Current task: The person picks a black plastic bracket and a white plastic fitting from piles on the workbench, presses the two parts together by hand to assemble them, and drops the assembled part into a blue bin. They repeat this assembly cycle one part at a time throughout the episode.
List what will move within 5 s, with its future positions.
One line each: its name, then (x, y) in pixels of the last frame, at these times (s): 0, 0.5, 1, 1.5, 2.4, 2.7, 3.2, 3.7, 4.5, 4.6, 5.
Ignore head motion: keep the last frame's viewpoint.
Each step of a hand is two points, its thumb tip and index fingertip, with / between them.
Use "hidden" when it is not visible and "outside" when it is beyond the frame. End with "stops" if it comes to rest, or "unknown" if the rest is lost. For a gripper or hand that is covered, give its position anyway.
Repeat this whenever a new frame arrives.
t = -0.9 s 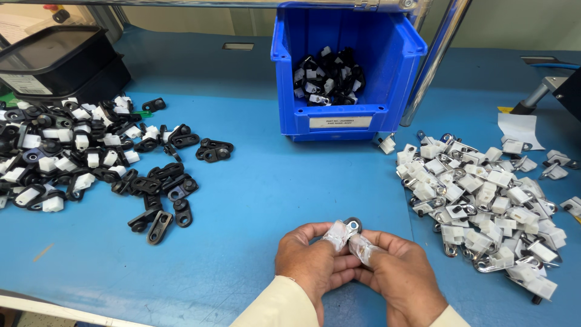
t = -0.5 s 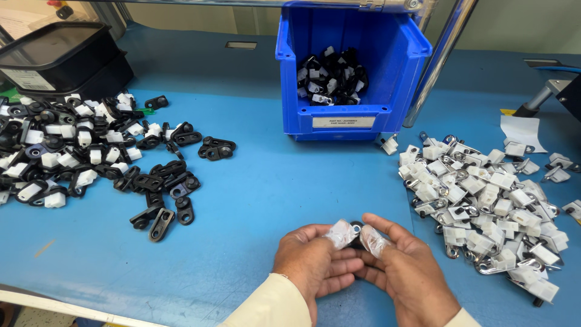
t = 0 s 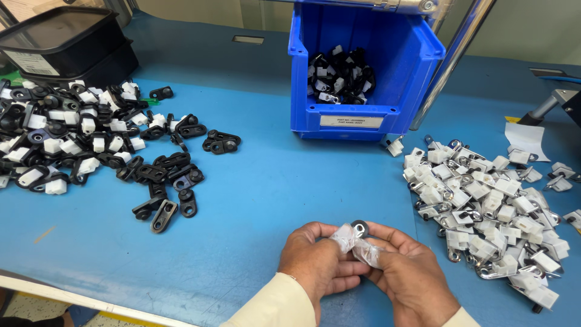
black and white assembled part: (357, 233) (355, 234) (342, 239) (225, 197) hidden hidden hidden hidden hidden hidden hidden
black plastic bracket: (188, 203) (188, 203) (188, 203) (223, 199) (285, 192) (312, 221) (299, 231) (302, 234) (305, 237) (305, 233) (304, 238)
white plastic fitting with metal plate: hidden hidden hidden hidden (360, 152) (358, 153) (349, 176) (350, 184) (349, 186) (357, 192) (355, 194)
left hand: (339, 241)/(346, 237) (345, 239)/(344, 236) (328, 256)/(332, 236) (220, 206)/(228, 197) (276, 186)/(287, 175) (298, 220)/(312, 206) (297, 214)/(290, 215) (298, 226)/(295, 221) (293, 228)/(298, 216) (284, 228)/(290, 212) (295, 232)/(297, 220)
right hand: (367, 243)/(363, 231) (368, 229)/(357, 227) (361, 223)/(348, 224) (367, 209)/(361, 200) (388, 174)/(387, 159) (365, 153)/(371, 148) (359, 187)/(366, 164) (369, 190)/(366, 157) (364, 188)/(343, 170) (367, 191)/(351, 175) (355, 202)/(355, 186)

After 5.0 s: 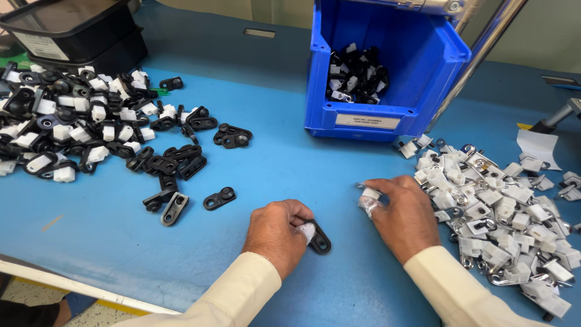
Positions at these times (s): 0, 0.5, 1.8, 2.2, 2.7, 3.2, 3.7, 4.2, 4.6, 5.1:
black plastic bracket: (318, 238) (323, 236) (350, 242) (354, 247) (350, 241) (353, 235) (352, 233) (355, 235) (361, 235) (381, 246)
white plastic fitting with metal plate: (369, 195) (359, 195) (371, 229) (361, 237) (354, 239) (359, 232) (358, 231) (359, 232) (362, 232) (375, 231)
left hand: (308, 232)/(310, 220) (308, 229)/(310, 220) (336, 234)/(332, 238) (338, 237)/(338, 238) (338, 232)/(337, 230) (351, 244)/(342, 220) (355, 248)/(335, 221) (359, 251)/(347, 230) (366, 252)/(353, 216) (362, 247)/(371, 221)
right hand: (368, 204)/(368, 187) (357, 194)/(365, 182) (375, 241)/(372, 220) (363, 242)/(367, 222) (362, 251)/(353, 223) (366, 237)/(360, 218) (367, 233)/(356, 218) (366, 228)/(360, 222) (365, 225)/(370, 221) (409, 223)/(394, 234)

